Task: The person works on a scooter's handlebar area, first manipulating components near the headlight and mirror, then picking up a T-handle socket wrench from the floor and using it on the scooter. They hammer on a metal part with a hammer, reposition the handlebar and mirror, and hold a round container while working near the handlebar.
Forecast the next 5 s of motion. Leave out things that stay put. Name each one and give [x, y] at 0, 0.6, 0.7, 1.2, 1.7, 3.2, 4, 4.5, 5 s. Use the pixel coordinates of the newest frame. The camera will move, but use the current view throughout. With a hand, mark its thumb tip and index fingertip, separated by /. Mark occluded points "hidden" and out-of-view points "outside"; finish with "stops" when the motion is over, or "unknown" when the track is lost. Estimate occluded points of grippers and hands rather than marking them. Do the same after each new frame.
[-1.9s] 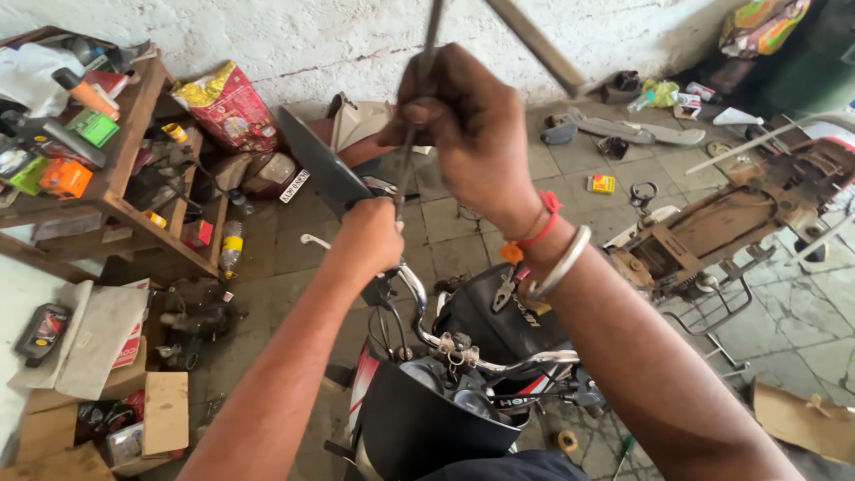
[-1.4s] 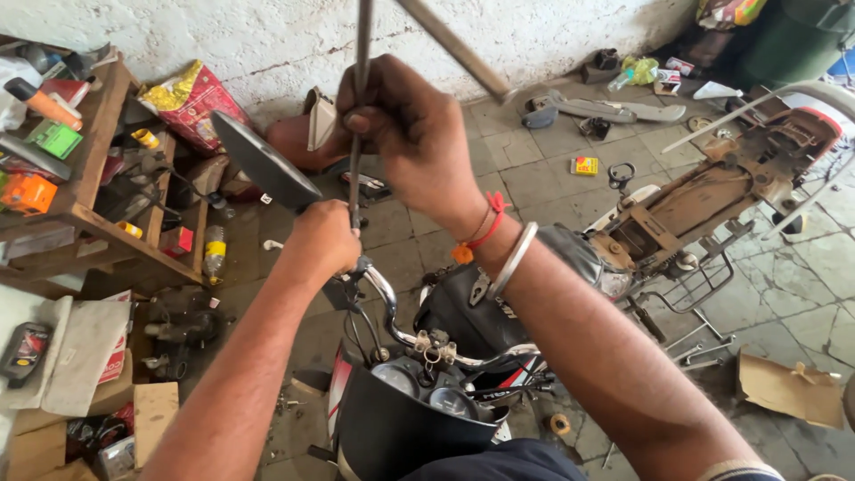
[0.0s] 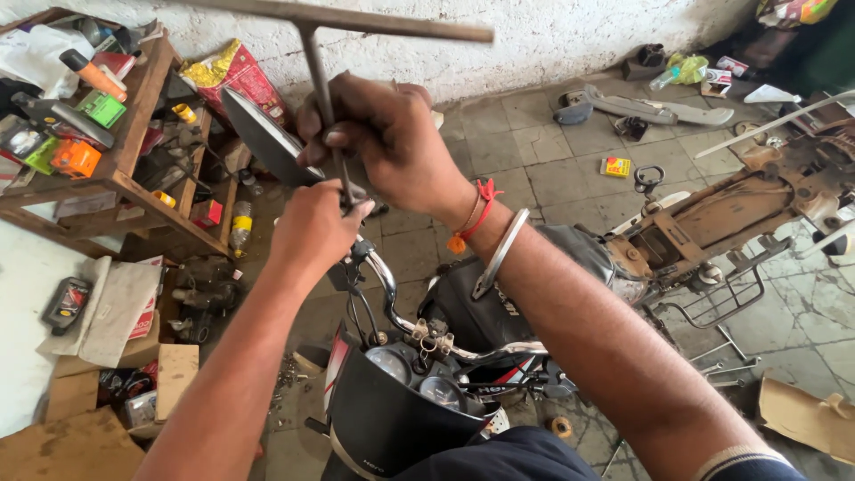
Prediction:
T-handle socket wrench: [325, 104] [304, 111] [281, 111] [298, 121] [304, 126] [305, 104] [336, 88] [400, 84] [416, 75]
left hand: [369, 208]/[361, 202] [351, 182]/[338, 173] [342, 189]/[337, 195] [341, 197]/[339, 184] [344, 202]/[341, 177] [347, 190]/[342, 176] [355, 178]/[346, 174] [371, 251]/[376, 204] [369, 240]/[385, 225]
right hand: [345, 124]/[320, 123] [311, 170]/[302, 115] [311, 167]/[306, 130] [324, 173]/[304, 142] [310, 174]/[285, 126] [312, 148]/[292, 103] [328, 142]/[308, 97] [394, 138]/[379, 92] [409, 132]/[390, 105]

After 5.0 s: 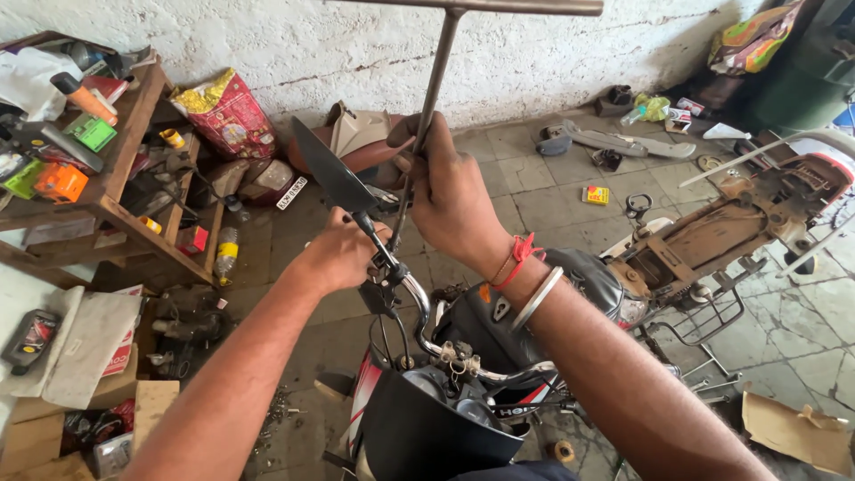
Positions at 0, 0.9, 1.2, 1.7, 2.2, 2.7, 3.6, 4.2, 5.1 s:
T-handle socket wrench: [429, 107] [570, 129] [567, 173] [635, 326] [657, 328] [715, 337] [666, 272] [665, 278] [650, 277]
black switch housing cover: hidden [345, 257] [346, 263] [381, 335] [495, 324] [500, 335] [488, 336] [496, 323] [496, 323]
chrome motorcycle handlebar with mirror: [458, 359] [458, 359] [458, 359] [458, 359] [458, 359] [458, 359] [458, 359] [458, 359] [476, 277]
left hand: [365, 261]/[381, 247] [353, 280]/[355, 235] [356, 288]/[357, 242] [392, 365]/[404, 308] [511, 349]/[493, 312] [509, 353]/[490, 324] [500, 363]/[477, 322] [475, 348]/[452, 331] [462, 351]/[446, 342]
right hand: [420, 159]/[405, 134] [545, 123]/[558, 114] [573, 156]/[572, 153] [653, 290]/[634, 272] outside/[594, 415] outside/[643, 400] [633, 284]/[633, 273] [626, 286]/[621, 283] [603, 276]/[604, 276]

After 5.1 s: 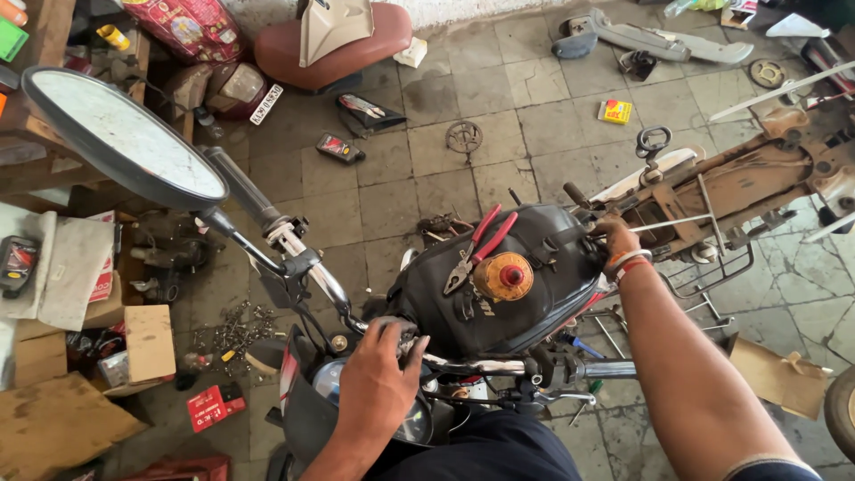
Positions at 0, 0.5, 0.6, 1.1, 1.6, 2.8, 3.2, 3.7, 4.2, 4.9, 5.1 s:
chrome motorcycle handlebar with mirror: [398, 347] [398, 347] [398, 345] [399, 347] [399, 345] [402, 340] [406, 342] [418, 356] [402, 409] [387, 397] [322, 380]
left hand: [425, 340]/[408, 328] [425, 339]/[409, 332] [425, 339]/[411, 332] [427, 339]/[411, 337] [429, 337]/[413, 337] [430, 337]/[413, 335] [428, 337]/[413, 343] [417, 365]/[395, 385] [431, 479]/[420, 438] outside outside
right hand: [597, 223]/[598, 223] [602, 222]/[596, 226] [596, 227]/[592, 229] [593, 219]/[595, 226] [603, 218]/[609, 227] [534, 278]/[536, 292] [553, 272]/[553, 284] [663, 312]/[652, 319] [646, 455]/[639, 454] [430, 404]/[445, 387] [327, 405]/[342, 381]

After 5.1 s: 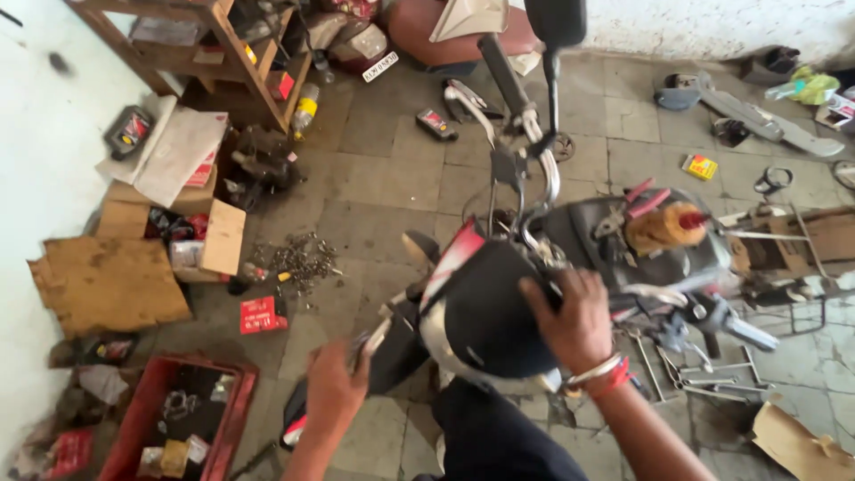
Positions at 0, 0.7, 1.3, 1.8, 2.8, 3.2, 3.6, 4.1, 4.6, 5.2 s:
black throttle grip: [504, 76] [504, 76] [504, 76] [538, 115] [529, 107] [522, 101] [524, 102] stops
chrome motorcycle handlebar with mirror: [545, 257] [603, 343] [605, 320] [582, 303] stops
left hand: [369, 350]/[361, 339] [296, 220]/[289, 212] [445, 136]/[445, 103] [527, 130]/[553, 127] [475, 148]/[511, 153] [525, 160]/[536, 151] [528, 165]/[536, 163] [526, 166]/[532, 166] [523, 165]/[520, 168] [519, 165]/[530, 176]
right hand: [528, 285]/[549, 268] [524, 343]/[558, 340] [552, 311]/[575, 333] [564, 276]/[575, 297] [518, 134]/[540, 130] [507, 126]/[528, 131] [512, 130]/[532, 133] [513, 135]/[526, 132] [505, 139]/[526, 139] [500, 132]/[522, 131]

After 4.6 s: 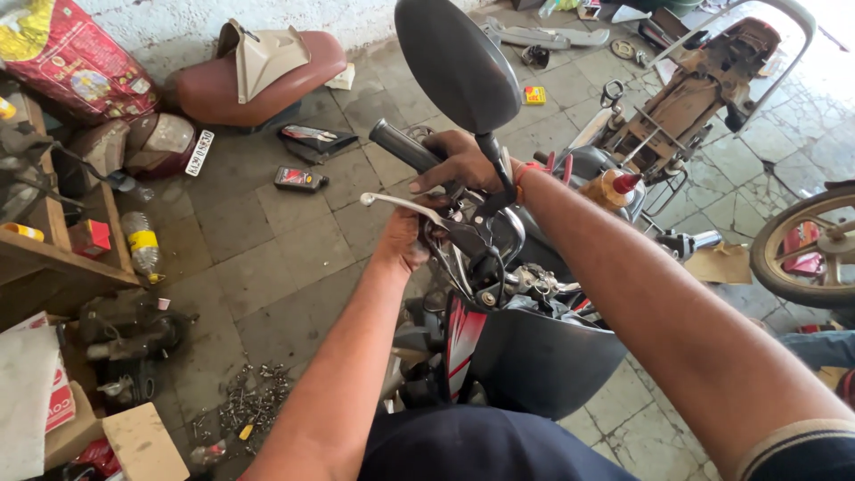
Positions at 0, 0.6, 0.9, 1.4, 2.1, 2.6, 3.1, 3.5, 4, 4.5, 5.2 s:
black throttle grip: [407, 150] [410, 147] [406, 141] [420, 148] [440, 144] [442, 141] [441, 143] [441, 147] [438, 146] [428, 145] [436, 149]
left hand: [439, 199]/[437, 203] [433, 200]/[449, 204] [425, 201]/[449, 200] [402, 201]/[404, 196] [482, 163]/[476, 160] [482, 168]/[484, 157] [472, 166]/[486, 162] [463, 168]/[483, 162] [466, 173]/[483, 157] [466, 173]/[470, 147] [474, 179]/[473, 165]
right hand: [416, 189]/[432, 176] [407, 184]/[422, 170] [395, 169]/[413, 164] [488, 106]/[476, 99] [423, 260]/[477, 232] [456, 214]/[467, 195] [467, 208]/[469, 190] [466, 205]/[463, 205] [469, 204]/[466, 197] stops

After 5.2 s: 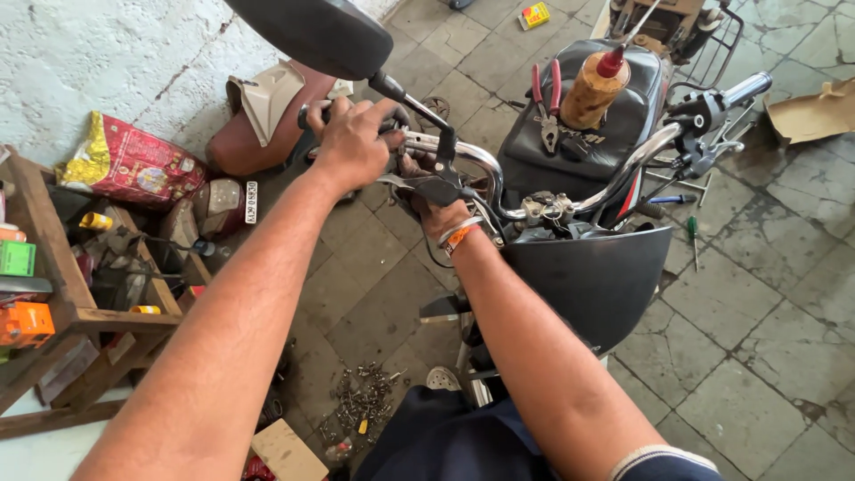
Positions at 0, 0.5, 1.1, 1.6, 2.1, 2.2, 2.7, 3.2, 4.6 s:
black throttle grip: [349, 119] [293, 117] [331, 136] [328, 132] [251, 115] [255, 117] [192, 142] [197, 221] [192, 162]
oil squeeze bottle with red nozzle: [594, 90] [594, 90] [594, 90] [581, 111] [598, 85] [581, 58] [366, 28] [317, 20] [430, 30]
chrome motorcycle handlebar with mirror: [548, 208] [548, 208] [543, 226] [524, 230] [496, 230] [494, 234] [467, 244] stops
left hand: [399, 135]/[395, 121] [336, 140]/[331, 102] [378, 156]/[383, 132] [372, 163]/[382, 129] [265, 126]/[283, 117] [255, 125]/[282, 110] [195, 160]/[208, 124] [213, 238]/[215, 204] [204, 176]/[210, 144]
right hand: [402, 158]/[399, 150] [401, 168]/[397, 169] [384, 260]/[407, 203] [596, 113]/[622, 103] [556, 106]/[610, 78] [549, 85]/[614, 37] [368, 74]/[329, 48] [305, 66]/[256, 42] [403, 85]/[368, 35]

